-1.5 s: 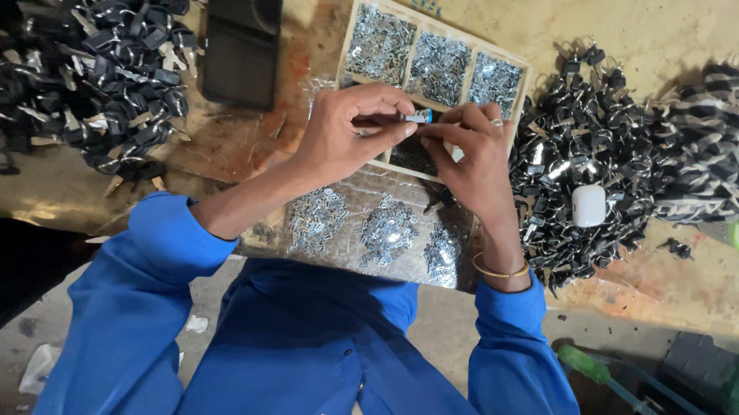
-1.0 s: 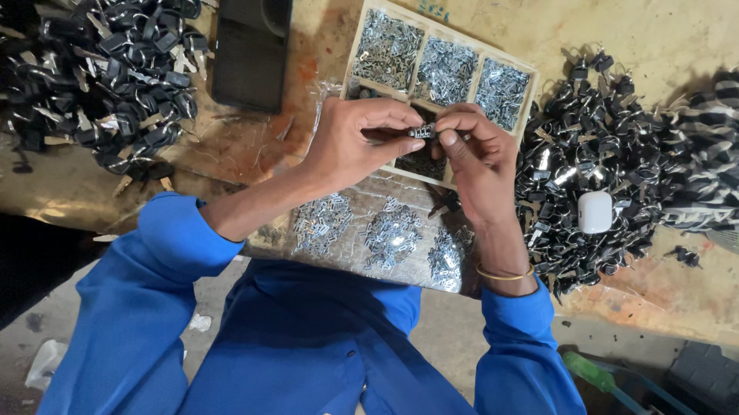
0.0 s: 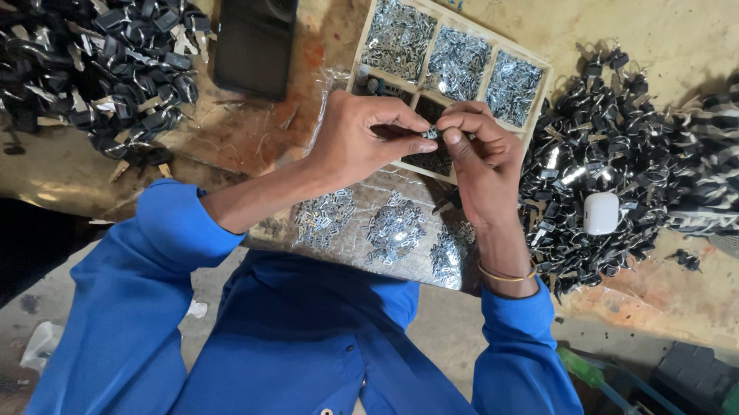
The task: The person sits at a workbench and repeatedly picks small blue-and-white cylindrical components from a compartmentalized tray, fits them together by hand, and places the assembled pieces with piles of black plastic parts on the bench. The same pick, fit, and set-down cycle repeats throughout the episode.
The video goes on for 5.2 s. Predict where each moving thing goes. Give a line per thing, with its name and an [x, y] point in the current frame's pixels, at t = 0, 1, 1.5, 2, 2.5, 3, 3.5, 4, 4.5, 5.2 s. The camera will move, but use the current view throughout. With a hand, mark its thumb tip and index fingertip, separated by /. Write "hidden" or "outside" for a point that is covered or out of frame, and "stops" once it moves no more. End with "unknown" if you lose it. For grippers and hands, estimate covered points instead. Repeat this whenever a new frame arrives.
right hand: [445, 137]/[443, 125] [456, 134]/[459, 124] [432, 148]/[431, 134] [440, 144]/[449, 133] [449, 131]/[455, 124] [440, 137]/[439, 128] [436, 144]/[439, 130] [438, 144]/[437, 131] [438, 140]/[436, 126] [444, 137]/[444, 129]

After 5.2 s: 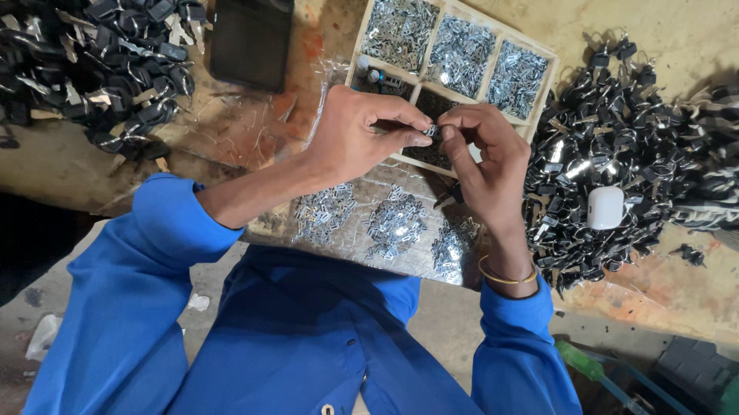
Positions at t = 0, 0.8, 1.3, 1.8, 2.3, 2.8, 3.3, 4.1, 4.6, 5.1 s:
right hand: [446, 130]/[446, 122] [461, 126]/[468, 115] [449, 136]/[451, 121] [450, 139]/[449, 127] [441, 135]/[439, 118] [446, 140]/[441, 116] [462, 128]/[468, 115] [448, 133]/[443, 123] [450, 132]/[446, 122] [494, 121]/[490, 92]

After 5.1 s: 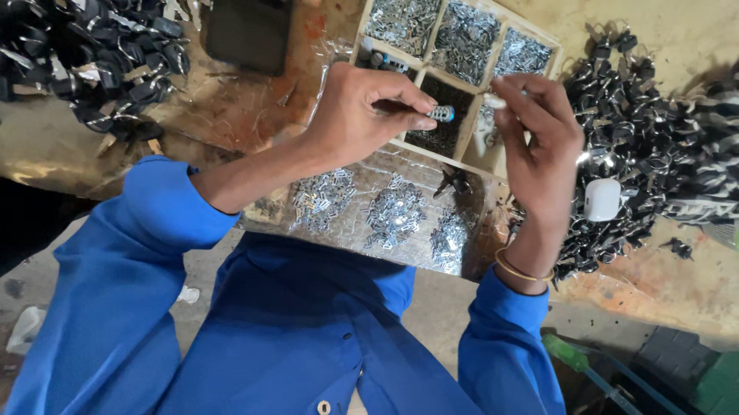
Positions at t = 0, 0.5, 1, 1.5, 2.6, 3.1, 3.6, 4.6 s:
metal lock cylinder with blue end: [440, 113] [440, 103] [346, 210] [357, 237] [336, 230] [348, 233] [334, 233] [362, 241]
left hand: [428, 121]/[428, 106] [429, 110]/[426, 94] [335, 216]/[327, 202] [348, 250]/[343, 235] [327, 242]/[324, 230] [342, 248]/[335, 230] [325, 241]/[323, 229] [348, 256]/[350, 245]
right hand: [495, 112]/[492, 82] [451, 194]/[461, 180] [363, 258]/[368, 246] [383, 251]/[387, 247] [361, 249]/[365, 247] [359, 247]/[399, 219] [346, 243]/[346, 224] [364, 254]/[378, 239]

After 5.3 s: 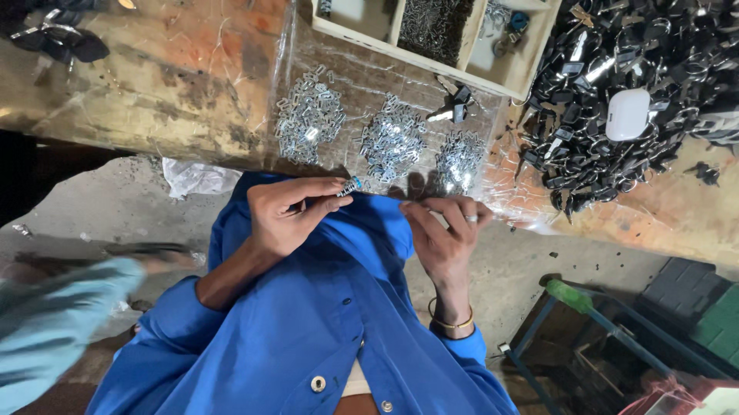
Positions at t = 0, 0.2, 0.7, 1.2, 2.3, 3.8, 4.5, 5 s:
metal lock cylinder with blue end: [349, 187] [353, 183] [361, 188] [350, 183] [351, 177] [347, 172] [359, 176] [373, 195]
left hand: [340, 199]/[333, 184] [343, 198]/[337, 182] [348, 203]/[348, 195] [339, 195]/[336, 179] [343, 191]/[338, 175] [337, 186]/[334, 170] [351, 190]/[346, 174] [354, 206]/[360, 198]
right hand: [403, 206]/[408, 202] [396, 207]/[401, 200] [364, 205]/[369, 196] [377, 206]/[384, 202] [360, 190]/[368, 185] [365, 196]/[380, 173] [374, 190]/[394, 176] [362, 210]/[372, 185]

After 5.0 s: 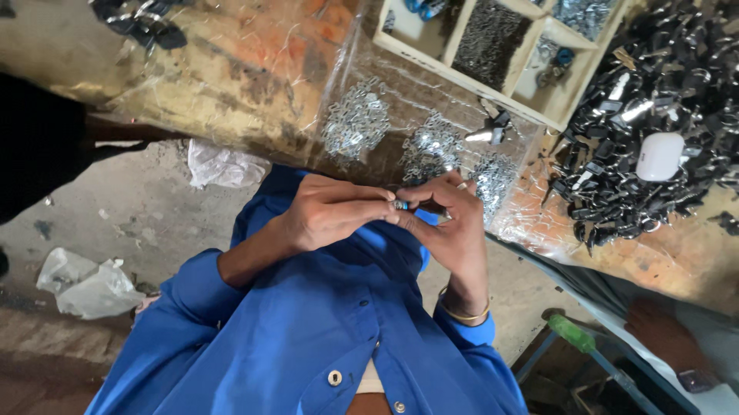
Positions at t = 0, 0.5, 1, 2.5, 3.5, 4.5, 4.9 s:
black-headed key set: [495, 124] [512, 162] [436, 204] hidden hidden hidden hidden
metal lock cylinder with blue end: hidden hidden hidden outside [485, 25] [486, 44] [484, 48]
left hand: [380, 213]/[388, 206] [397, 206]/[404, 177] [395, 203]/[398, 187] [414, 34]/[408, 32] [477, 31]/[493, 7] [477, 58]/[484, 29] [477, 63]/[475, 38]
right hand: [387, 219]/[399, 195] [502, 164]/[522, 159] [417, 207]/[427, 190] [554, 159]/[562, 179] [480, 79]/[488, 66] [513, 46]/[507, 38] [504, 44]/[494, 33]

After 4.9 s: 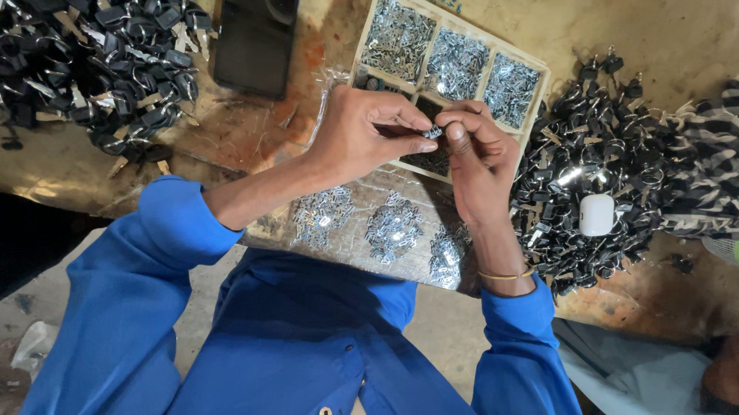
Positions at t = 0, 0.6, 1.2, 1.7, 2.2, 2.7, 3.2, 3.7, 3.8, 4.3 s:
right hand: [450, 128]/[440, 119] [445, 135]/[446, 126] [438, 139]/[443, 127] [451, 122]/[458, 117] [440, 129]/[447, 126] [436, 137]/[438, 130] [442, 131]/[446, 127] [450, 132]/[450, 122] [448, 134]/[445, 123] [444, 132]/[444, 126]

